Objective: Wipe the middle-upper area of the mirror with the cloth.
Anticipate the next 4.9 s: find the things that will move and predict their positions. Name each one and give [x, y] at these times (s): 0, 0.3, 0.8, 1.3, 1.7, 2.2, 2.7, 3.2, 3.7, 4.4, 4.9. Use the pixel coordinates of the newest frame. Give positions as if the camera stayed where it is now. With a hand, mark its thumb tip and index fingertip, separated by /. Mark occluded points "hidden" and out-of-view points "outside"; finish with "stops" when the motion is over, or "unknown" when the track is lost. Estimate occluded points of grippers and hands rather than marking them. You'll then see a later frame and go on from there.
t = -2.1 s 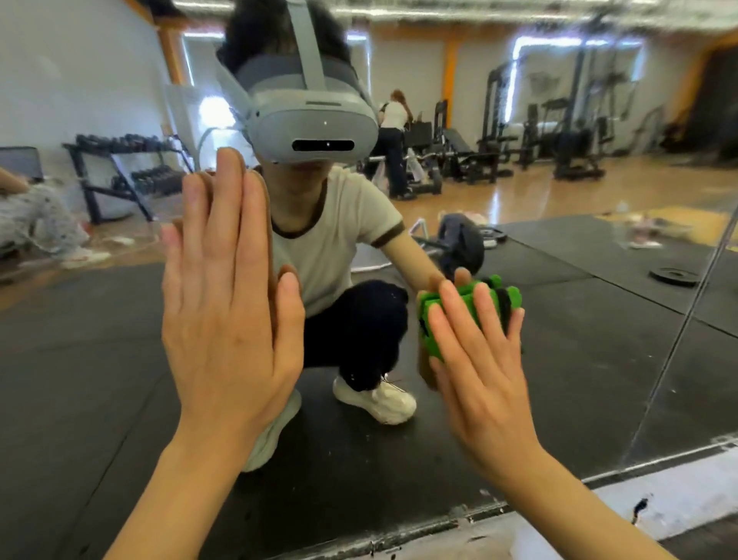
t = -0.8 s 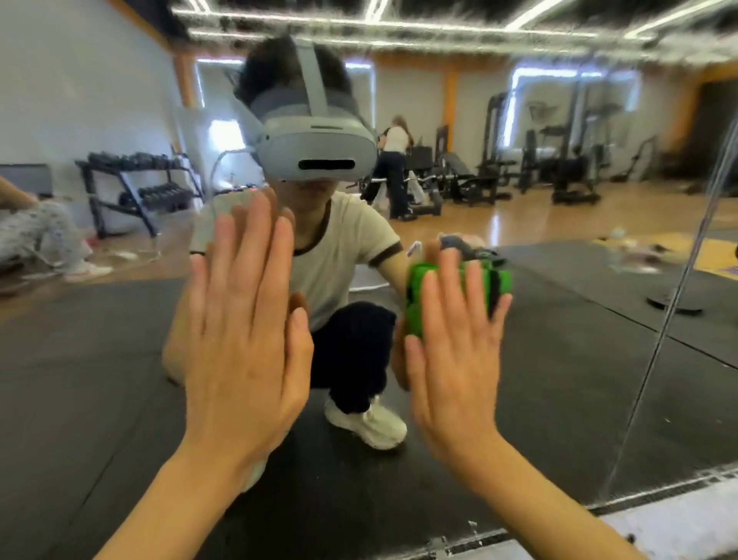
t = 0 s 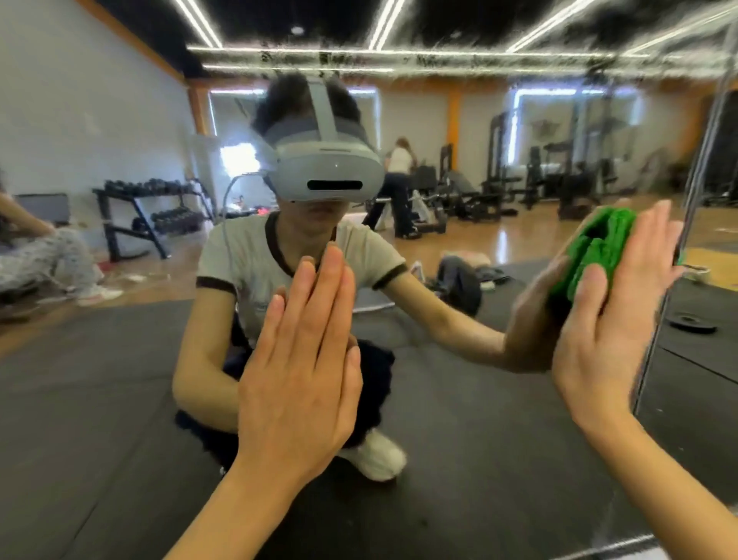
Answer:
folded green cloth with black stripe: [611, 252] [451, 232] [514, 257] [632, 236] [626, 409] [607, 455] [560, 479] [533, 474] [487, 462] [464, 397] [425, 381]
left hand: [349, 333]/[333, 253] [350, 334]/[334, 254] [439, 323]/[453, 231] [492, 342]/[501, 257] [524, 379]/[510, 304] [516, 373]/[510, 304] [516, 374]/[511, 305] [439, 444]/[452, 371] [373, 452]/[359, 388] [360, 452]/[358, 389] [204, 460]/[162, 392]
right hand: [598, 263]/[647, 214] [427, 259]/[444, 186] [481, 285]/[491, 224] [593, 246]/[632, 183] [589, 413]/[618, 366] [573, 460]/[585, 419] [523, 485]/[542, 449] [499, 483]/[511, 448] [455, 474]/[467, 437] [431, 415]/[440, 370] [390, 400]/[398, 350]

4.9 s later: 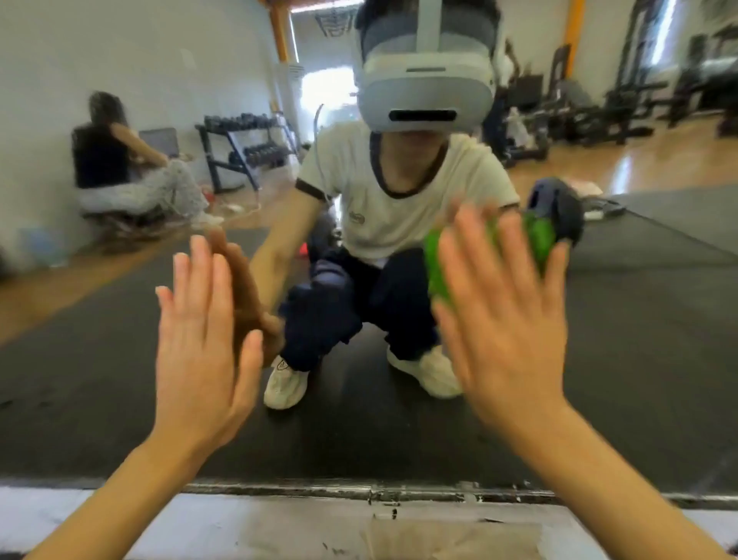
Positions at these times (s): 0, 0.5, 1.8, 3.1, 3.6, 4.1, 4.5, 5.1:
folded green cloth with black stripe: [489, 256] [396, 301] [193, 284] [26, 250] outside outside outside outside
left hand: [253, 319]/[212, 248] [240, 309]/[192, 242] [135, 305]/[82, 243] outside outside outside outside outside
right hand: [444, 281]/[456, 212] [375, 324]/[355, 271] [205, 320]/[147, 264] [55, 278]/outside outside outside outside outside

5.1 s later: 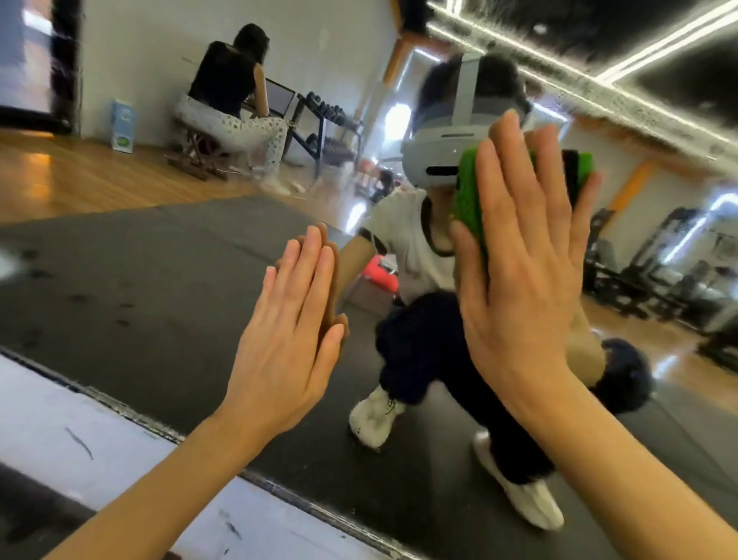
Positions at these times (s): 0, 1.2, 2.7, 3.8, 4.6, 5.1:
folded green cloth with black stripe: [521, 194] [364, 265] [409, 458] [344, 451] [478, 456] [497, 489]
left hand: [340, 311]/[321, 238] [274, 320]/[251, 253] [289, 375]/[263, 319] [277, 433]/[282, 378] [360, 428]/[370, 384] [402, 480]/[440, 437]
right hand: [475, 213]/[510, 139] [357, 286]/[337, 220] [410, 479]/[389, 438] [327, 490]/[293, 450] [472, 481]/[454, 444] [491, 520]/[479, 483]

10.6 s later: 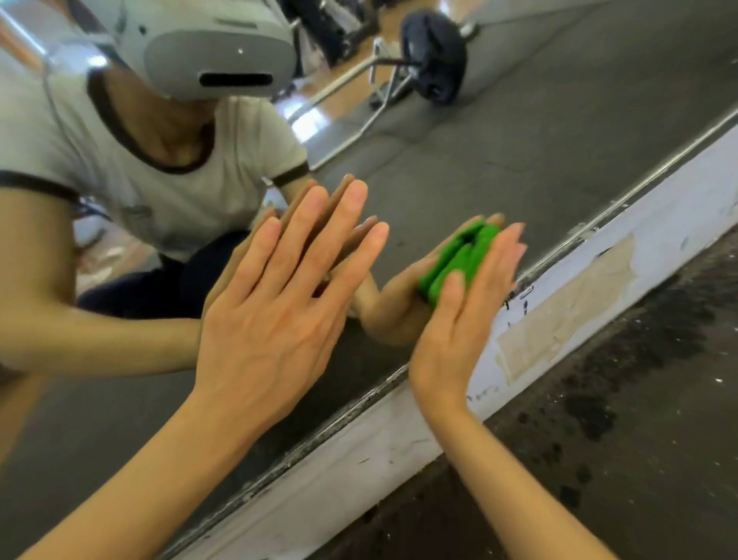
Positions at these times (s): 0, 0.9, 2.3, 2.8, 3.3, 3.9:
folded green cloth with black stripe: [467, 266] [548, 114] [608, 134] [558, 208] [561, 151] [560, 106]
left hand: [332, 276]/[361, 206] [342, 275]/[355, 203] [480, 176]/[505, 79] [479, 176]/[501, 84] [475, 183]/[501, 86] [507, 100]/outside
right hand: [452, 276]/[505, 238] [515, 144]/[537, 111] [595, 136]/[633, 103] [546, 215]/[594, 189] [538, 160]/[574, 100] [533, 123]/[569, 37]

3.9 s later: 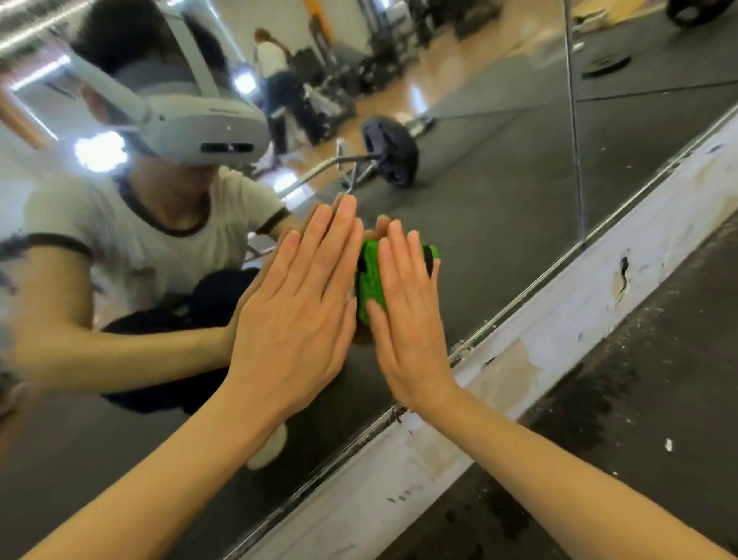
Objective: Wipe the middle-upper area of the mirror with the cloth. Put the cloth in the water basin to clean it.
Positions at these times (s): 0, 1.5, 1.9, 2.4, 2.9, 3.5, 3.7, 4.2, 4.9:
folded green cloth with black stripe: [394, 279] [508, 241] [528, 239] [539, 234] [510, 183] [555, 158] [561, 206] [550, 274] [14, 405]
left hand: [349, 281]/[346, 206] [429, 281]/[443, 222] [432, 282]/[450, 224] [458, 268]/[480, 203] [455, 212]/[464, 138] [465, 220]/[460, 143] [473, 259]/[474, 186] [429, 380]/[427, 309] outside
right hand: [377, 290]/[393, 234] [499, 251]/[540, 223] [519, 247]/[559, 228] [530, 234]/[567, 218] [508, 192]/[548, 151] [549, 163]/[585, 127] [555, 210]/[590, 180] [546, 260]/[555, 236] outside

